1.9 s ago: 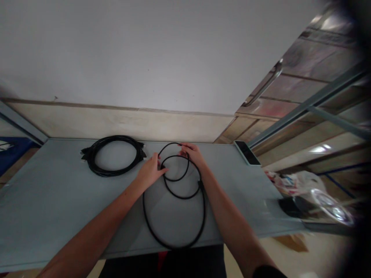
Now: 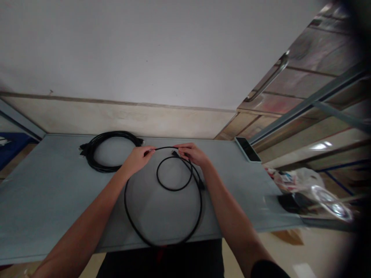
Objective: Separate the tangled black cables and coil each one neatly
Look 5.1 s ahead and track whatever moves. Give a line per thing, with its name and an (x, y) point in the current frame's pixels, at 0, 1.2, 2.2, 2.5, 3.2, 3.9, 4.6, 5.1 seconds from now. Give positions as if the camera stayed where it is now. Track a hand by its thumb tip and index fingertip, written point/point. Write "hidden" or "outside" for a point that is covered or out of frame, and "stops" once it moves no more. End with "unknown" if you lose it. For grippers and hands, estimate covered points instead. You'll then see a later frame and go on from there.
single black cable: (165, 192) (174, 175) (169, 171) (173, 170) (172, 191) (173, 186) (171, 174) (172, 174)
left hand: (155, 151)/(158, 149) (156, 154)/(156, 146) (139, 138)/(143, 138) (145, 143)/(148, 143) (161, 154)/(164, 152) (144, 138)/(144, 146) (148, 142)/(152, 145) (151, 143)/(148, 137)
right hand: (180, 150)/(173, 147) (187, 140)/(187, 136) (202, 138)/(200, 139) (213, 135)/(211, 136) (192, 142)/(188, 142) (199, 141)/(197, 140) (196, 147)/(193, 145) (196, 152)/(192, 150)

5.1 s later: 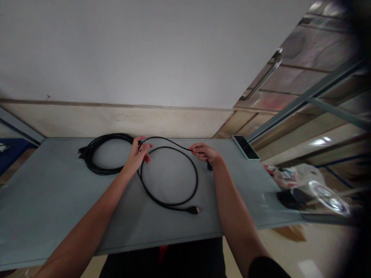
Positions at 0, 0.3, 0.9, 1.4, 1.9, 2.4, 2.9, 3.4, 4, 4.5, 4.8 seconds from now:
single black cable: (170, 174) (168, 175) (169, 186) (168, 197) (165, 203) (164, 201) (165, 200) (166, 193) (164, 191) (163, 191) (163, 198)
left hand: (149, 144)/(146, 138) (147, 143)/(150, 143) (157, 153)/(157, 150) (154, 151)/(156, 154) (166, 165)/(168, 167) (158, 156)/(159, 158) (158, 156)/(160, 157) (152, 152)/(154, 153) (142, 144)/(144, 146) (144, 144)/(145, 146) (153, 152)/(154, 154)
right hand: (194, 151)/(190, 150) (193, 151)/(189, 149) (184, 159)/(177, 156) (183, 155)/(177, 152) (179, 163)/(175, 164) (176, 155)/(174, 158) (175, 152)/(174, 156) (197, 140)/(198, 144) (192, 142)/(188, 145) (181, 145)/(178, 150) (171, 151)/(171, 155)

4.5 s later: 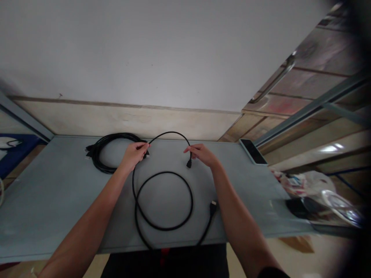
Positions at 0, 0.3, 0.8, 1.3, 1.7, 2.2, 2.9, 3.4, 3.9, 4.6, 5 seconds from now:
single black cable: (168, 192) (168, 200) (171, 194) (174, 183) (176, 178) (174, 178) (171, 185) (171, 180) (171, 185) (174, 179) (166, 181)
left hand: (150, 144)/(151, 147) (159, 152)/(159, 155) (164, 155)/(164, 157) (164, 155)/(164, 158) (161, 149)/(160, 153) (160, 147)/(157, 153) (166, 153)/(163, 159) (161, 150)/(161, 151) (164, 155)/(167, 153) (166, 154)/(167, 151) (158, 153)/(161, 150)
right hand: (187, 147)/(183, 151) (177, 153)/(176, 157) (191, 141)/(191, 148) (215, 133)/(214, 140) (202, 134)/(199, 139) (189, 158)/(188, 159) (172, 153)/(170, 154) (182, 145)/(181, 145) (175, 153)/(170, 152) (186, 145)/(185, 149) (173, 154)/(169, 155)

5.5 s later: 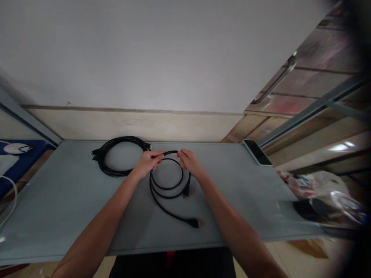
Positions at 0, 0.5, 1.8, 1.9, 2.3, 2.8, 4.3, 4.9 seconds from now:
single black cable: (170, 184) (172, 177) (177, 165) (176, 165) (173, 170) (170, 183) (174, 173) (171, 188)
left hand: (165, 156)/(166, 153) (165, 155)/(165, 158) (167, 157)/(167, 160) (166, 156)/(167, 160) (164, 157)/(164, 162) (168, 163)/(171, 164) (163, 155)/(166, 150) (169, 163)/(169, 158)
right hand: (177, 152)/(177, 158) (191, 145)/(189, 150) (192, 144)/(190, 151) (193, 143)/(192, 151) (183, 150)/(182, 156) (171, 162)/(169, 165) (179, 154)/(178, 157) (170, 164)/(165, 160)

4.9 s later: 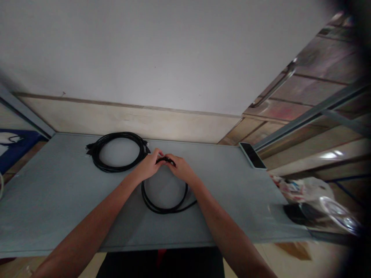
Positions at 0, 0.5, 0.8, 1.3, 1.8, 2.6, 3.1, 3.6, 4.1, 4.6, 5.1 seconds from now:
single black cable: (165, 185) (166, 175) (162, 184) (165, 179) (168, 172) (174, 164) (164, 159) (161, 155) (120, 147) (119, 149) (126, 165)
bundle of coiled black cables: (118, 152) (118, 152) (118, 152) (118, 152) (118, 152) (118, 152) (118, 152) (118, 152) (118, 152) (117, 152) (124, 167)
left hand: (165, 161)/(164, 156) (161, 154)/(161, 156) (162, 160)/(159, 166) (160, 152)/(160, 159) (160, 151)/(158, 158) (163, 152)/(156, 160) (151, 142)/(151, 147) unknown
right hand: (166, 162)/(161, 158) (174, 154)/(172, 150) (169, 161)/(166, 159) (173, 154)/(168, 151) (179, 151)/(175, 148) (188, 146)/(186, 145) (182, 148)/(178, 143) (178, 149)/(176, 143) (141, 142)/(141, 136) (135, 142)/(137, 134) (145, 153)/(142, 143)

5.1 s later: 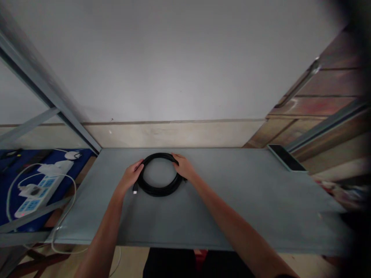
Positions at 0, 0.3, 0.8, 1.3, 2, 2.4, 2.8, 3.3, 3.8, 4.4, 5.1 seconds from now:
single black cable: (160, 173) (178, 188) (199, 196) (200, 198) (200, 197) (201, 197) (199, 197) (197, 197) (200, 197) (200, 197) (204, 197)
bundle of coiled black cables: (160, 175) (179, 190) (199, 198) (200, 199) (200, 198) (202, 197) (199, 198) (197, 198) (200, 198) stops
left hand: (144, 165)/(145, 160) (152, 178)/(155, 173) (179, 186)/(179, 178) (178, 196)/(177, 186) (196, 203)/(192, 189) (185, 195)/(184, 186) (181, 207)/(175, 187) (184, 232)/(181, 205) (196, 231)/(189, 201) (186, 211)/(186, 197) (183, 198)/(190, 183)
right hand: (174, 162)/(170, 153) (194, 173)/(190, 164) (219, 187)/(214, 178) (222, 188)/(219, 178) (219, 193)/(217, 182) (221, 195)/(221, 182) (222, 202)/(225, 186) (221, 202)/(221, 185) (222, 203)/(221, 186) stops

